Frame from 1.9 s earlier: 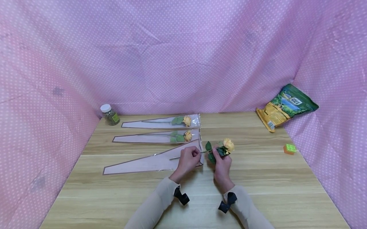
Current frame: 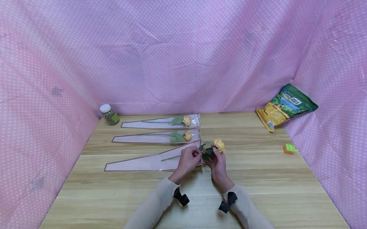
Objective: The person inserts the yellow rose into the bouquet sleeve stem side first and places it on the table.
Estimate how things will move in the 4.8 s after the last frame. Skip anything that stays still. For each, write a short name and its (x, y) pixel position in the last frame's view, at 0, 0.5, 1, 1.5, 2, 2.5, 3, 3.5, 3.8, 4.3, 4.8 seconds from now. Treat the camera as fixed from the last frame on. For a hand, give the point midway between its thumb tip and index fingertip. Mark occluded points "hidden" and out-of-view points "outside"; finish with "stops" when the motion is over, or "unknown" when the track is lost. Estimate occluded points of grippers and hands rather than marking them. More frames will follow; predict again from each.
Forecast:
yellow rose: (210, 151) (214, 151) (210, 151) (205, 152) (204, 153) (205, 152) (205, 152) (203, 152) (200, 152) (198, 152) (196, 153)
left hand: (200, 156) (201, 157) (201, 158) (201, 157) (196, 149) (198, 155) (198, 155) (197, 152) stops
right hand: (212, 148) (223, 145) (217, 146) (210, 148) (210, 148) (212, 146) (215, 145) (212, 146) (210, 147) (209, 150) (207, 153)

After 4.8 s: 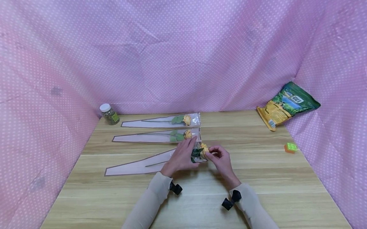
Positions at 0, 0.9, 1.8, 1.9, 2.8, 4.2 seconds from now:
yellow rose: (196, 153) (194, 155) (194, 158) (195, 159) (191, 159) (184, 160)
left hand: (197, 151) (197, 151) (198, 155) (198, 156) (184, 160) (186, 161)

